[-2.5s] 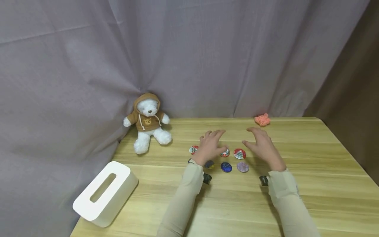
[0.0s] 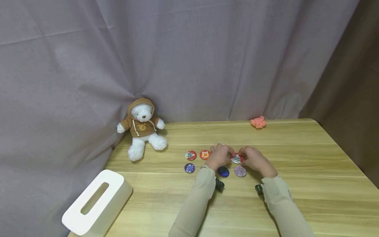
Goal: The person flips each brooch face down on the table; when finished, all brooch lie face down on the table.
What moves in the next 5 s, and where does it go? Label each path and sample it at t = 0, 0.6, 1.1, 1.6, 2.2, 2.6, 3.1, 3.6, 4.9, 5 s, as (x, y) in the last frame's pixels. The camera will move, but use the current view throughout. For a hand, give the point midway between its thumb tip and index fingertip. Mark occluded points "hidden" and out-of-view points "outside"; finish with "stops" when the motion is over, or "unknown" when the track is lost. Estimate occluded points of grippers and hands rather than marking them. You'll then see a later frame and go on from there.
left hand: (238, 158) (238, 158) (240, 156) (239, 154) (239, 153) (239, 155) (240, 156) (239, 159) (227, 152) (225, 152)
right hand: (245, 160) (244, 158) (246, 155) (246, 155) (247, 157) (246, 156) (246, 157) (245, 158) (235, 152) (234, 152)

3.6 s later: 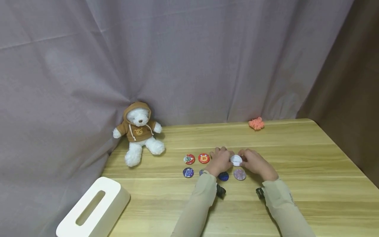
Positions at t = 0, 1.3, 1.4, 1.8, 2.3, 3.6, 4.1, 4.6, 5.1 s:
left hand: (238, 161) (225, 154) (224, 155) (222, 161) (223, 161) (222, 158) stops
right hand: (244, 160) (234, 154) (233, 155) (229, 159) (229, 161) (228, 158) stops

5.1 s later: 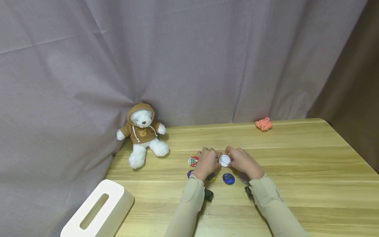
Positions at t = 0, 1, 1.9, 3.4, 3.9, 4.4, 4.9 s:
left hand: (228, 160) (228, 161) (221, 158) (212, 162) (212, 161) (213, 158) (212, 158)
right hand: (233, 159) (232, 161) (228, 155) (220, 162) (219, 161) (219, 157) (219, 157)

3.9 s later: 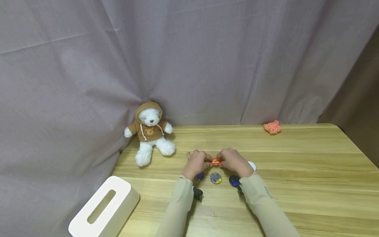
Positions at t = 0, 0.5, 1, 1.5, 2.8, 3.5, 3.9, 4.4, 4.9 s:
left hand: (218, 163) (219, 160) (218, 159) (219, 161) (219, 162) (214, 158) (208, 160) (204, 163) (205, 164)
right hand: (225, 163) (226, 159) (225, 159) (225, 160) (223, 163) (219, 158) (213, 159) (211, 164) (212, 164)

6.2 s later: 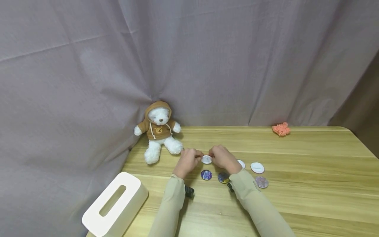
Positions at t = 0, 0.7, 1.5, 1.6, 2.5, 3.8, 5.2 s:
left hand: (210, 157) (210, 159) (211, 161) (211, 161) (210, 161) (209, 173) (210, 174)
right hand: (218, 158) (219, 160) (217, 159) (218, 159) (219, 162) (219, 176) (217, 175)

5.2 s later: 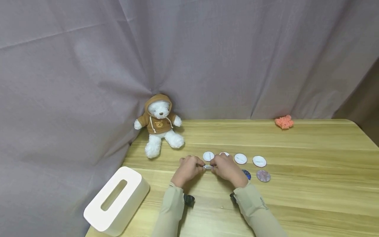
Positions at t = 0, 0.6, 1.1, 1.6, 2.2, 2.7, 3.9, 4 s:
left hand: (212, 168) (211, 167) (211, 168) (210, 168) (210, 167) (210, 168) (218, 155) (220, 156)
right hand: (219, 170) (220, 168) (220, 170) (218, 167) (217, 167) (217, 170) (229, 159) (231, 160)

